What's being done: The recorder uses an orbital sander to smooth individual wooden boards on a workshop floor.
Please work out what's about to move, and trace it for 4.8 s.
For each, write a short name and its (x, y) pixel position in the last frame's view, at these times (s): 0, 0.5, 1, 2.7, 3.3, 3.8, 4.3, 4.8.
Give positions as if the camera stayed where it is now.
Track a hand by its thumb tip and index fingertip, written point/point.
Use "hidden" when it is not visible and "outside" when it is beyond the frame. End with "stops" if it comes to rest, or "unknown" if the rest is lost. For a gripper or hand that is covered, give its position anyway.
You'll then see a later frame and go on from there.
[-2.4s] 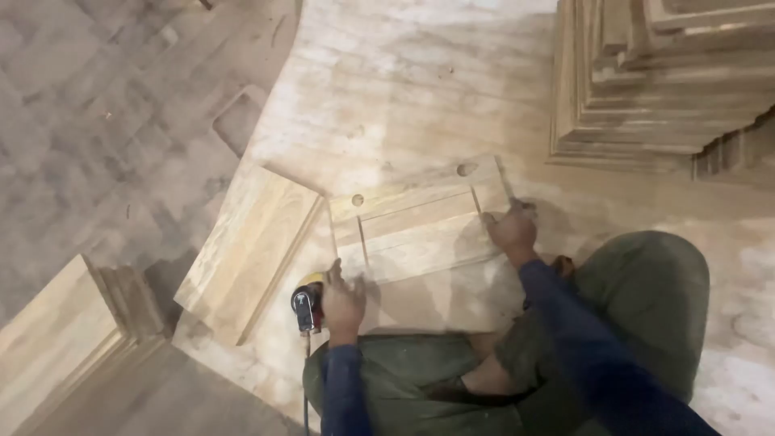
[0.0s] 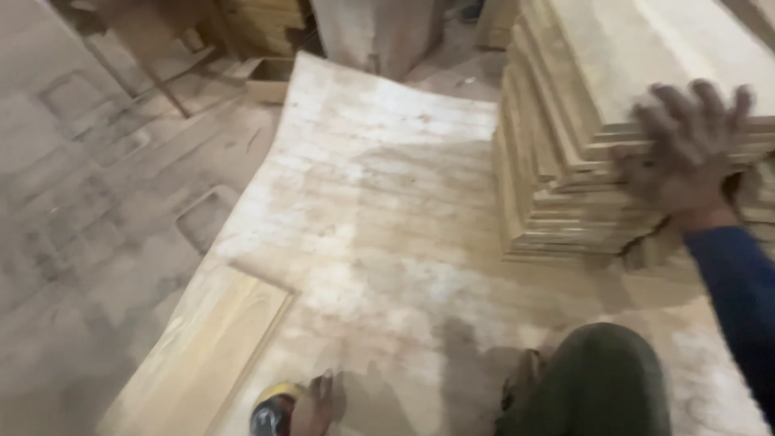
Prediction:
grooved wooden panel with two holes: (660, 51) hidden hidden hidden (599, 90) hidden hidden hidden
plain wooden board with pale streak: (200, 357) (200, 357) (194, 356) (307, 285) (403, 336) (397, 312) (403, 306) (398, 306)
yellow and black orbital sander: (279, 412) (279, 412) (279, 412) (279, 412) (279, 412) (279, 412) (269, 405) (323, 370)
left hand: (327, 401)/(326, 379) (245, 359)/(255, 352) outside (292, 344)/(292, 335) (319, 334)/(331, 336) (307, 329)/(302, 330) (281, 397)/(247, 390) (333, 365)/(319, 348)
right hand: (622, 147)/(642, 109) (311, 279)/(282, 282) outside unknown

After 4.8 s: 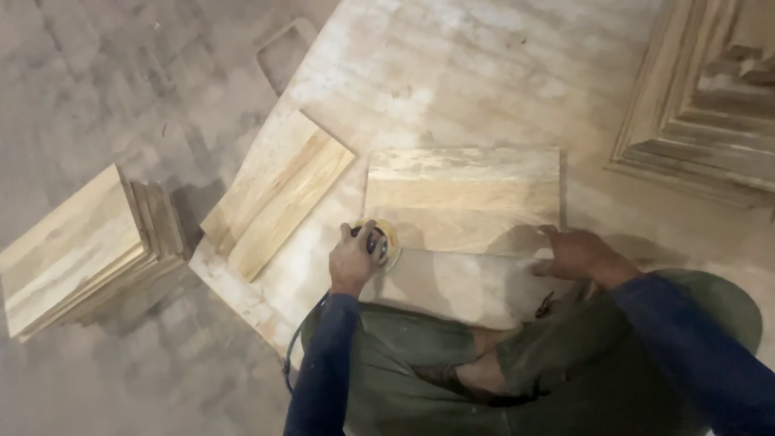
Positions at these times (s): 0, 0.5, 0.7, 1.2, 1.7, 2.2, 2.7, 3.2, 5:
yellow and black orbital sander: (374, 245) (377, 227) (380, 227) (369, 241) (389, 193) (394, 171) (379, 232) (416, 161) (408, 235)
left hand: (384, 243)/(373, 224) (387, 229)/(379, 210) (391, 224)/(383, 207) (380, 244)/(372, 222) (397, 193)/(389, 175) (399, 165)/(392, 154) (393, 237)/(384, 222) (424, 165)/(415, 146) (422, 245)/(413, 228)
right hand: (536, 274)/(545, 227) (536, 273)/(547, 234) (532, 267)/(545, 230) (531, 264)/(543, 229) (536, 269)/(547, 235) (529, 264)/(544, 230) (533, 276)/(546, 252) (511, 287)/(524, 287) outside/(404, 431)

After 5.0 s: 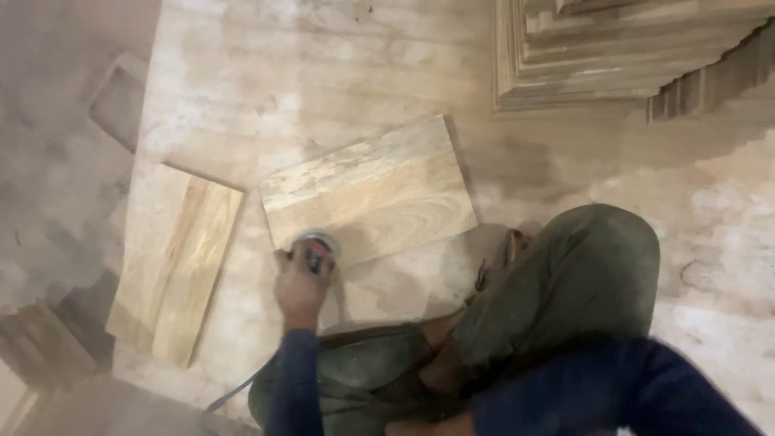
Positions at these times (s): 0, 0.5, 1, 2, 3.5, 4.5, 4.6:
yellow and black orbital sander: (314, 254) (369, 221) (403, 212) (434, 206) (370, 167) (423, 126) (399, 132)
left hand: (332, 259)/(315, 246) (381, 227)/(372, 214) (414, 226)/(417, 203) (445, 220)/(444, 193) (381, 169)/(366, 152) (431, 130)/(424, 110) (410, 133)/(400, 115)

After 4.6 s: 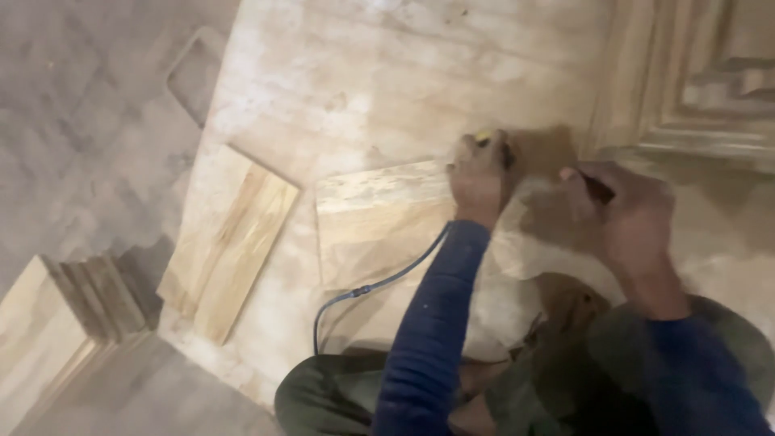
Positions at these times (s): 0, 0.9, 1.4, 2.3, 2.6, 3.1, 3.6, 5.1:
yellow and black orbital sander: (493, 154) (411, 171) (539, 173) (527, 166) (534, 179) (532, 228) (519, 182) (471, 197)
left hand: (506, 157)/(499, 134) (426, 171)/(401, 150) (560, 183)/(554, 150) (552, 167)/(529, 148) (550, 186)/(541, 159) (549, 237)/(548, 208) (535, 181)/(525, 161) (485, 195)/(473, 166)
right hand: (566, 176)/(578, 173) (597, 166)/(599, 154) (630, 158)/(628, 143) (619, 166)/(620, 154) (614, 173)/(614, 158) (596, 186)/(603, 173) (594, 182)/(594, 169) (550, 206)/(555, 188)

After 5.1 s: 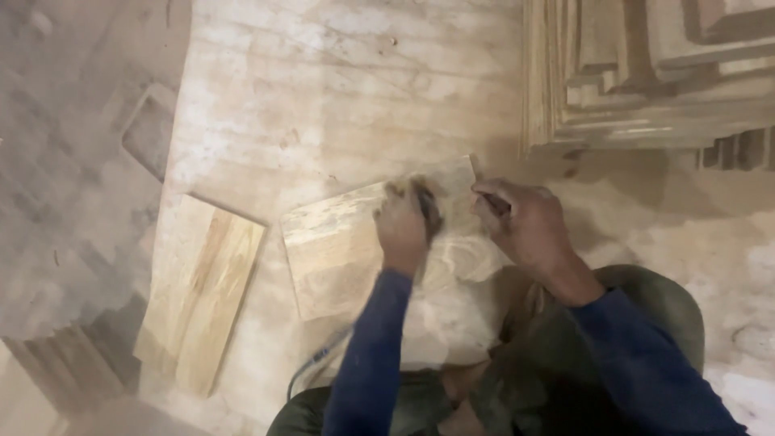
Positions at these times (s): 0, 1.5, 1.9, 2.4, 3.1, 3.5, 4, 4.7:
yellow and black orbital sander: (418, 208) (398, 269) (356, 193) (369, 286) (340, 262) (316, 255) (316, 266) (292, 224)
left hand: (430, 204)/(415, 181) (413, 278)/(402, 253) (371, 199)/(353, 179) (380, 296)/(373, 283) (349, 267)/(338, 252) (326, 256)/(311, 243) (325, 270)/(309, 254) (304, 224)/(281, 209)
right hand: (477, 202)/(478, 186) (466, 211)/(467, 199) (468, 211)/(468, 202) (463, 217)/(465, 206) (470, 219)/(470, 207) (463, 221)/(465, 207) (472, 221)/(473, 208) (469, 225)/(470, 212)

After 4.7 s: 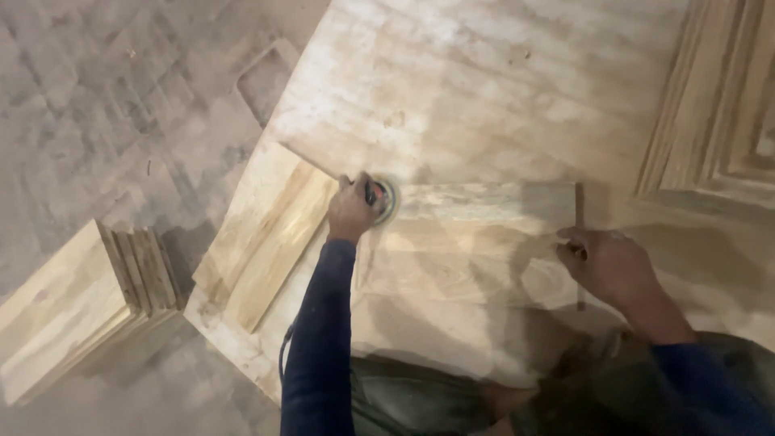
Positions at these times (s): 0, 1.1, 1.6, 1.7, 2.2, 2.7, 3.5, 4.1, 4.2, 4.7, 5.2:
yellow and black orbital sander: (375, 199) (369, 291) (376, 220) (388, 210) (556, 189) (576, 289) (381, 230) (554, 202) (557, 198) (385, 201) (546, 223)
left hand: (387, 202)/(370, 182) (376, 301)/(364, 276) (389, 229)/(374, 204) (401, 218)/(387, 191) (564, 189)/(573, 162) (575, 302)/(591, 290) (393, 235)/(375, 214) (560, 207)/(562, 180) (567, 199)/(567, 174) (400, 198)/(381, 189) (556, 228)/(560, 205)
right hand: (561, 251)/(565, 238) (565, 251)/(569, 235) (579, 248)/(581, 234) (593, 241)/(596, 226) (669, 198)/(675, 186) (648, 207)/(652, 191) (617, 206)/(620, 195) (621, 214)/(624, 197) stops

